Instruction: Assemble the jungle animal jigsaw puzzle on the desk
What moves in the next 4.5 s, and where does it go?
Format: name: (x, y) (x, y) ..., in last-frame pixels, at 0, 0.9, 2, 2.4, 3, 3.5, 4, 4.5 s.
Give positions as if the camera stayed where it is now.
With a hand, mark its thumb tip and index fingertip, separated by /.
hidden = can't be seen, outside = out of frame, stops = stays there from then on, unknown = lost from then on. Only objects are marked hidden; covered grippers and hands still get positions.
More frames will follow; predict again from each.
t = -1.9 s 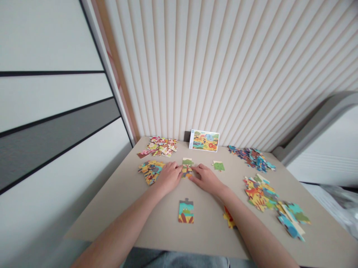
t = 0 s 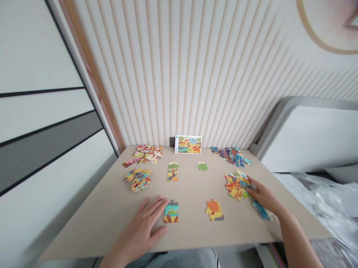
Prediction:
yellow, blue and gray puzzle piece: hidden (176, 179) (172, 186) stops
turquoise crocodile corner puzzle piece: (172, 212) (172, 212) (172, 212) (172, 212) (172, 212) (172, 212) (172, 216) (172, 204)
left hand: (164, 226)/(170, 201) (172, 193)/(174, 174) (169, 196)/(169, 187) (170, 195)/(169, 188) (169, 191)/(169, 189) (169, 193)/(171, 185) stops
right hand: (248, 188)/(246, 176) (180, 188)/(177, 172) (177, 195)/(172, 184) (177, 195)/(172, 186) (177, 194)/(172, 188) (179, 216)/(174, 204) (176, 227)/(168, 210) (176, 213)/(172, 202)

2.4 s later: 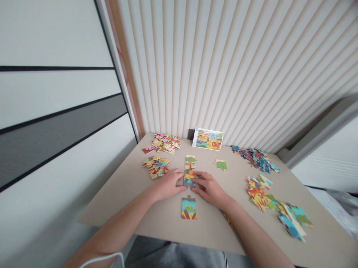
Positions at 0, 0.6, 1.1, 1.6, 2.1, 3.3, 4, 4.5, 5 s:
turquoise crocodile corner puzzle piece: (189, 208) (189, 208) (189, 208) (188, 210) (189, 198) stops
left hand: (186, 189)/(186, 181) (186, 184)/(186, 182) (186, 186)/(188, 178) (186, 186)/(189, 177) (185, 186)/(188, 178) (184, 185)/(188, 178) (186, 184)/(190, 172) stops
right hand: (194, 190)/(190, 180) (194, 189)/(189, 181) (197, 212)/(192, 199) (194, 223)/(185, 204) (194, 209)/(189, 197) (195, 203)/(191, 195) (218, 172)/(214, 171) (216, 173)/(213, 173) (217, 174)/(213, 174)

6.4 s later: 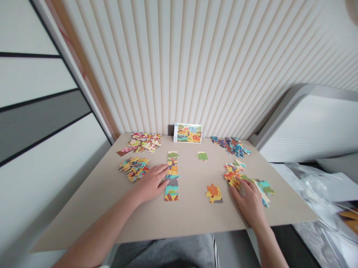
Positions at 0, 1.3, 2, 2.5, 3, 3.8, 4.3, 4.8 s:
orange and yellow striped puzzle piece: (235, 182) (201, 188) (201, 191) (202, 191) (202, 192) (205, 194) stops
left hand: (168, 180)/(172, 169) (206, 219)/(208, 201) (202, 217)/(205, 204) (202, 217)/(205, 205) (202, 217)/(205, 205) (207, 222)/(210, 211) stops
right hand: (232, 187)/(235, 178) (217, 205)/(215, 191) (217, 199)/(212, 191) (217, 199)/(212, 190) (217, 198)/(211, 190) (222, 195)/(216, 194) (226, 192)/(222, 193) (224, 193)/(221, 198)

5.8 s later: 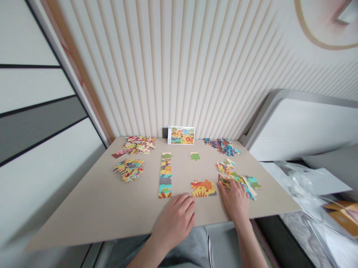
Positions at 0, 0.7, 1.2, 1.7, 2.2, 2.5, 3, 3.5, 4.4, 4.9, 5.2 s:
green, brown and yellow puzzle piece: (225, 181) (220, 179) (213, 178) (195, 186) (204, 179) (224, 178) stops
turquoise and green hill puzzle piece: (253, 182) (253, 182) (253, 182) (253, 182) (253, 182) (253, 182) (251, 181) (249, 181) (240, 176) (239, 178) (239, 179)
right hand: (222, 184)/(226, 182) (221, 185)/(225, 176) (217, 186)/(219, 174) (201, 194)/(198, 180) (208, 186)/(207, 176) (228, 183)/(229, 176) (247, 181)/(252, 178) (248, 182)/(252, 179) (242, 183)/(246, 174) stops

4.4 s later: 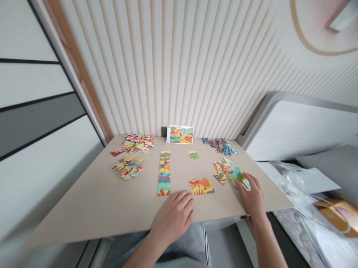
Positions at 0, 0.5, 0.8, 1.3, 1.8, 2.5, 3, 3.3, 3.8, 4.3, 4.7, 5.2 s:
turquoise and green hill puzzle piece: (237, 174) (235, 176) (235, 177) (212, 174) (190, 170) (189, 167) (186, 161) stops
left hand: (194, 212)/(197, 202) (194, 212)/(198, 202) (194, 212)/(198, 202) (194, 212)/(197, 202) (194, 207)/(196, 198) (190, 173)/(187, 167) (185, 164)/(186, 160) (185, 164)/(186, 159) (185, 164)/(187, 159) (185, 164)/(187, 159) (181, 158)/(184, 156) (166, 161)/(168, 159)
right hand: (239, 181)/(243, 173) (238, 181)/(243, 173) (236, 181)/(241, 173) (213, 177)/(213, 173) (198, 157)/(197, 158) (197, 162)/(196, 156) (198, 164)/(194, 158) (197, 165)/(193, 160) (196, 165)/(192, 161) (196, 163)/(194, 158) (199, 160)/(197, 156) (190, 163)/(187, 159)

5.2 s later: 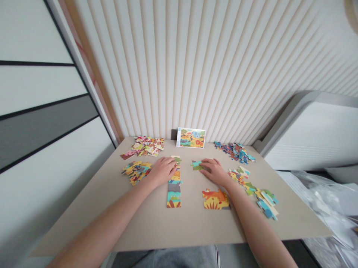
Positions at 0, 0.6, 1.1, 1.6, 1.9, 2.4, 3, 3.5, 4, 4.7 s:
cream puzzle piece with green and blue patches: (243, 172) (243, 172) (243, 171) (234, 160) (223, 164) (217, 168) (206, 176) stops
green and yellow puzzle piece: (250, 188) (250, 188) (250, 188) (250, 188) (250, 188) (250, 188) (250, 188) (251, 187) (250, 181) (223, 173)
right hand: (201, 171)/(199, 165) (201, 166)/(199, 161) (240, 171)/(244, 171) (239, 157)/(237, 159) (227, 160)/(226, 156) (218, 164)/(218, 160) (246, 167)/(244, 166) (246, 191)/(249, 185) (248, 186)/(248, 174) (228, 179)/(225, 165)

